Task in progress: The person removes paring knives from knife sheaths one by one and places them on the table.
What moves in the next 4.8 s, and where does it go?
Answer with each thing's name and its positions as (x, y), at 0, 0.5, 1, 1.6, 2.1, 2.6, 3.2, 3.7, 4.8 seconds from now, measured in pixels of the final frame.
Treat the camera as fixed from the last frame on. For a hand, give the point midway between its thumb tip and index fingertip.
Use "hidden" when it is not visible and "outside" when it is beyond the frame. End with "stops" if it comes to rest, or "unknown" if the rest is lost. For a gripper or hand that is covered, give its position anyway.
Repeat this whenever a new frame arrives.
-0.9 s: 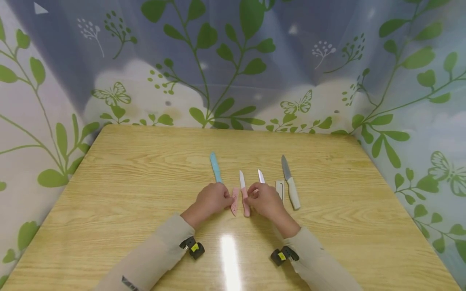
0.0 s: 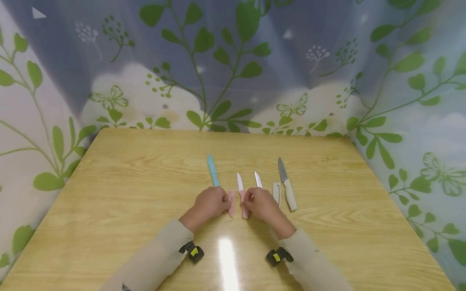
pink paring knife: (242, 196) (242, 197) (242, 196) (242, 196) (242, 197) (242, 195) (240, 176) stops
left hand: (226, 203) (226, 205) (225, 204) (225, 204) (225, 203) (225, 201) (219, 189) (213, 182) (209, 174)
right hand: (244, 200) (245, 201) (244, 201) (243, 201) (243, 201) (241, 196) (234, 185) (226, 185) (218, 185)

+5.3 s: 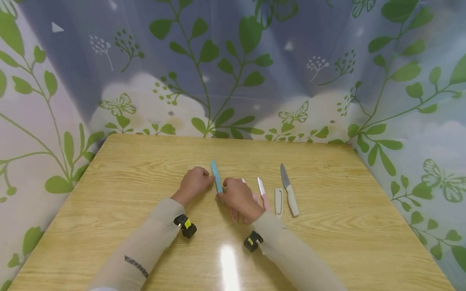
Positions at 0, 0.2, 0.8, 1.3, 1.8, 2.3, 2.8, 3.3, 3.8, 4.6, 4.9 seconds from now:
blue paring knife: (218, 184) (218, 184) (219, 183) (219, 184) (218, 181) (218, 179) (219, 178) (220, 179) (222, 177) (224, 175) (226, 174)
blue knife sheath: (215, 169) (215, 169) (214, 168) (216, 169) (214, 166) (209, 165) (206, 164) (203, 168) stops
left hand: (210, 178) (211, 178) (214, 178) (217, 178) (216, 173) (214, 171) (214, 168) (207, 160) (208, 160) (207, 161) (210, 163)
right hand: (221, 189) (221, 191) (221, 194) (222, 195) (222, 190) (226, 187) (230, 185) (232, 184) (234, 181) (236, 174) (239, 172)

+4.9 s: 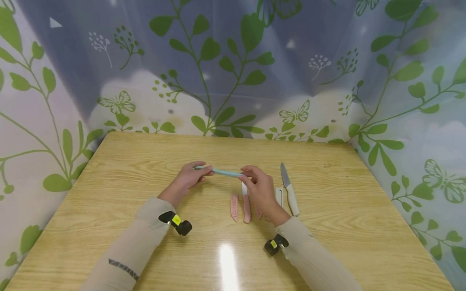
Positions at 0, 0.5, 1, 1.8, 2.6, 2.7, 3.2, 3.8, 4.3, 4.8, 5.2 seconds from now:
blue paring knife: (226, 173) (227, 172) (227, 172) (228, 177) (228, 175) (228, 176) (230, 179) stops
blue knife sheath: (203, 168) (204, 169) (206, 168) (209, 176) (211, 175) (210, 175) (214, 177) stops
left hand: (210, 162) (209, 161) (210, 160) (214, 175) (215, 175) (215, 175) (217, 177) stops
right hand: (239, 172) (243, 169) (248, 166) (246, 171) (236, 174) (236, 176) (237, 179) (238, 180) stops

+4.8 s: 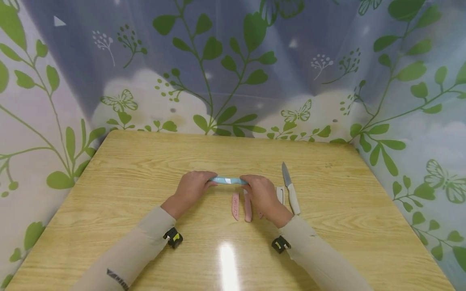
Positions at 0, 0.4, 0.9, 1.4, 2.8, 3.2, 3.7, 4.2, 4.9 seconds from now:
blue knife sheath: (216, 179) (215, 179) (213, 180) (211, 180) (206, 182) stops
left hand: (219, 179) (218, 179) (216, 180) (214, 181) (209, 181) (207, 181) stops

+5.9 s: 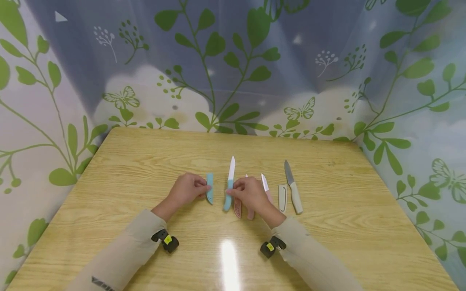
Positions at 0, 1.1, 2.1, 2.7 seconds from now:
blue paring knife: (230, 184) (229, 196) (226, 198) hidden
blue knife sheath: (210, 188) (215, 199) (216, 202) hidden
left hand: (211, 186) (216, 198) (213, 202) unknown
right hand: (229, 189) (230, 191) (227, 199) unknown

